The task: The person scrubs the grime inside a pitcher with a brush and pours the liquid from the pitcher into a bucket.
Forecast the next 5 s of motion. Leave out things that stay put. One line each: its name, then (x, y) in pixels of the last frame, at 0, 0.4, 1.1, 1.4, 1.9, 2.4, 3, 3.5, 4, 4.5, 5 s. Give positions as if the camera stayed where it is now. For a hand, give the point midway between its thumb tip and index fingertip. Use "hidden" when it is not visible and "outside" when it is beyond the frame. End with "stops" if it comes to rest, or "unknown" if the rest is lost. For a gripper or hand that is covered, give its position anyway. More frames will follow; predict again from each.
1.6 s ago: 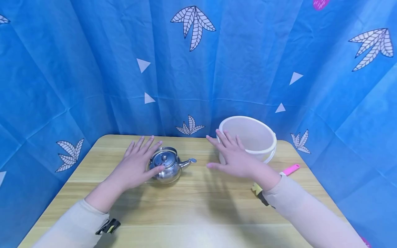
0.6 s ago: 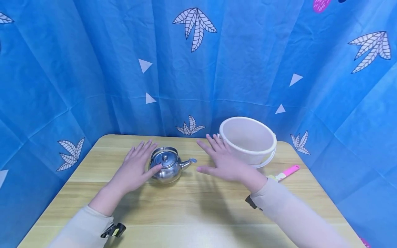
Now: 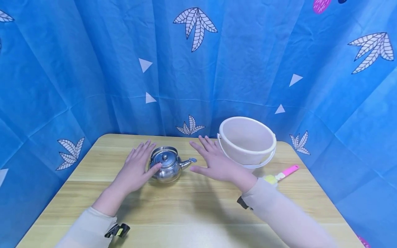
right hand: (187, 155) (180, 156) (175, 155) (172, 155) (169, 155) (166, 155) (163, 157) (161, 158) (160, 158) stops

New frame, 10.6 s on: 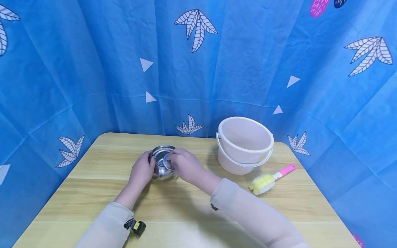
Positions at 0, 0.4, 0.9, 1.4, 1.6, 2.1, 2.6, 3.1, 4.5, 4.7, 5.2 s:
round steel teapot lid: (169, 161) (173, 163) (178, 165) (185, 167) (187, 167) (192, 169) (197, 172) (204, 174) (216, 183) (218, 185) (220, 189)
right hand: (167, 163) (170, 164) (176, 164) (182, 167) (185, 167) (190, 169) (196, 172) (204, 175) (221, 184) (221, 186) (224, 189)

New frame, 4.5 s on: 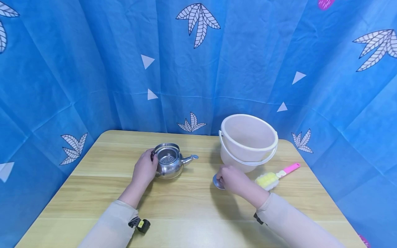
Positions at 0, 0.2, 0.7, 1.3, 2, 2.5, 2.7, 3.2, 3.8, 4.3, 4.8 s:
round steel teapot lid: (219, 181) (221, 183) (223, 187) (224, 191) stops
right hand: (223, 183) (224, 184) (226, 188) (224, 190) (223, 191) (223, 191) (224, 192) (221, 190) (220, 187) (217, 183) (211, 178)

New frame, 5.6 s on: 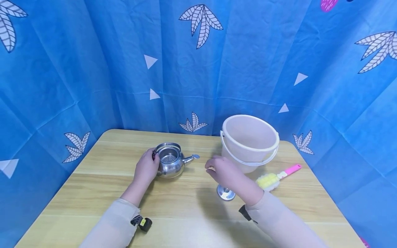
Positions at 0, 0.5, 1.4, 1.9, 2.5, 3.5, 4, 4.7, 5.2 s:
right hand: (204, 171) (200, 169) (190, 166) (185, 165) (179, 162) (174, 161) (170, 159) (166, 161) (163, 163)

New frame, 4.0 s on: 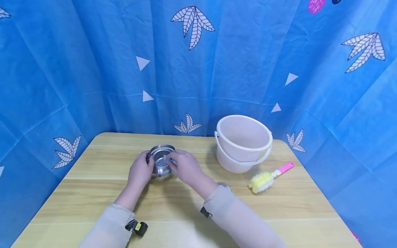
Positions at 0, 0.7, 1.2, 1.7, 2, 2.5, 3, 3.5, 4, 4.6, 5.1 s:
right hand: (164, 161) (160, 163) (157, 165) (156, 166) (156, 166) (159, 167) (159, 167) (159, 168) (155, 167) stops

